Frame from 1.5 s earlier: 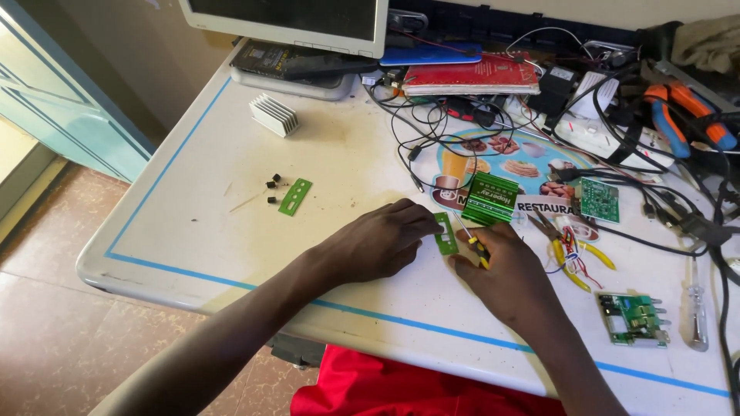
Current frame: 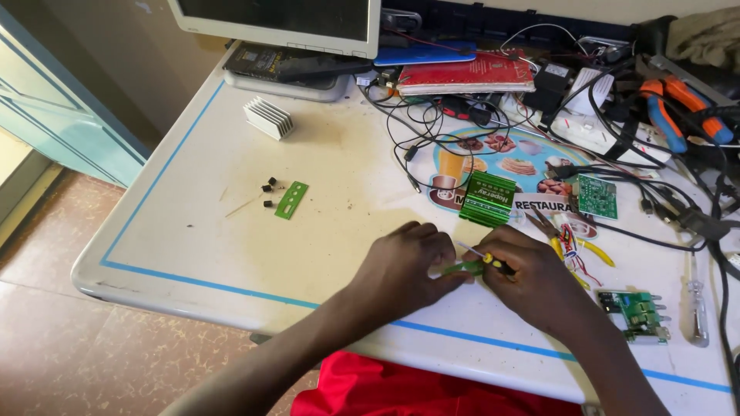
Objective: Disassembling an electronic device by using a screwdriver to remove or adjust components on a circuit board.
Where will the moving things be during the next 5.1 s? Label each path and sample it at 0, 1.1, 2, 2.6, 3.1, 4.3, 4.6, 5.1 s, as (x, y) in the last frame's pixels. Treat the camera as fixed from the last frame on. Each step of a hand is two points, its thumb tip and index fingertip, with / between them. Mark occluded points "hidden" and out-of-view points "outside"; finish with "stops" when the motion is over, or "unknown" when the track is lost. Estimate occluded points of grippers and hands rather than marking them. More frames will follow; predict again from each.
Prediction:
yellow and black screwdriver: (490, 260) (427, 212) (340, 180) (311, 174) (335, 191) (525, 196) stops
green end plate with rectangular cutouts: (460, 269) (411, 233) (331, 204) (302, 196) (314, 209) stops
left hand: (462, 273)/(448, 258) (386, 260)/(375, 255) (326, 226)/(319, 224) (294, 218)/(291, 218) (296, 228)/(296, 225) (449, 214)/(475, 200) (443, 236)/(451, 232) (487, 248)/(494, 247)
right hand: (486, 261)/(471, 259) (430, 218)/(418, 219) (346, 188)/(338, 191) (312, 179)/(305, 181) (332, 201)/(327, 198) (495, 229)/(499, 185) (499, 226)/(503, 183) (499, 224)/(503, 183)

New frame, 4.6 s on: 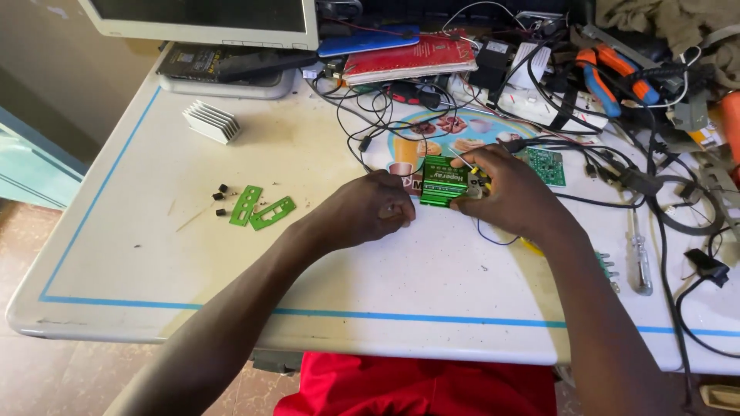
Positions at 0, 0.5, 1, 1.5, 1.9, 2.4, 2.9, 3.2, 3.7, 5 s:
yellow and black screwdriver: (476, 172) (476, 170) (475, 169) (477, 167) (475, 167) (480, 159) (476, 163) (482, 167) (457, 195) (457, 172)
green ribbed metal device casing: (444, 181) (443, 176) (446, 176) (447, 175) (446, 177) (437, 173) (410, 169) (409, 166) (394, 166) (395, 169)
left hand: (401, 221)/(408, 216) (444, 229)/(451, 226) (440, 234)/(439, 229) (432, 227)/(453, 207) (454, 263)/(482, 233) (420, 195)/(414, 125) (417, 205)/(410, 130) (417, 200)/(407, 129) (412, 194)/(393, 132) (397, 198)/(391, 141)
right hand: (453, 205)/(454, 163) (453, 203)/(453, 162) (451, 201)/(452, 161) (455, 202)/(454, 157) (455, 200)/(452, 157) (454, 200)/(446, 150) (436, 204)/(442, 139) (449, 185)/(448, 156) (450, 187)/(456, 184) (446, 192)/(443, 174)

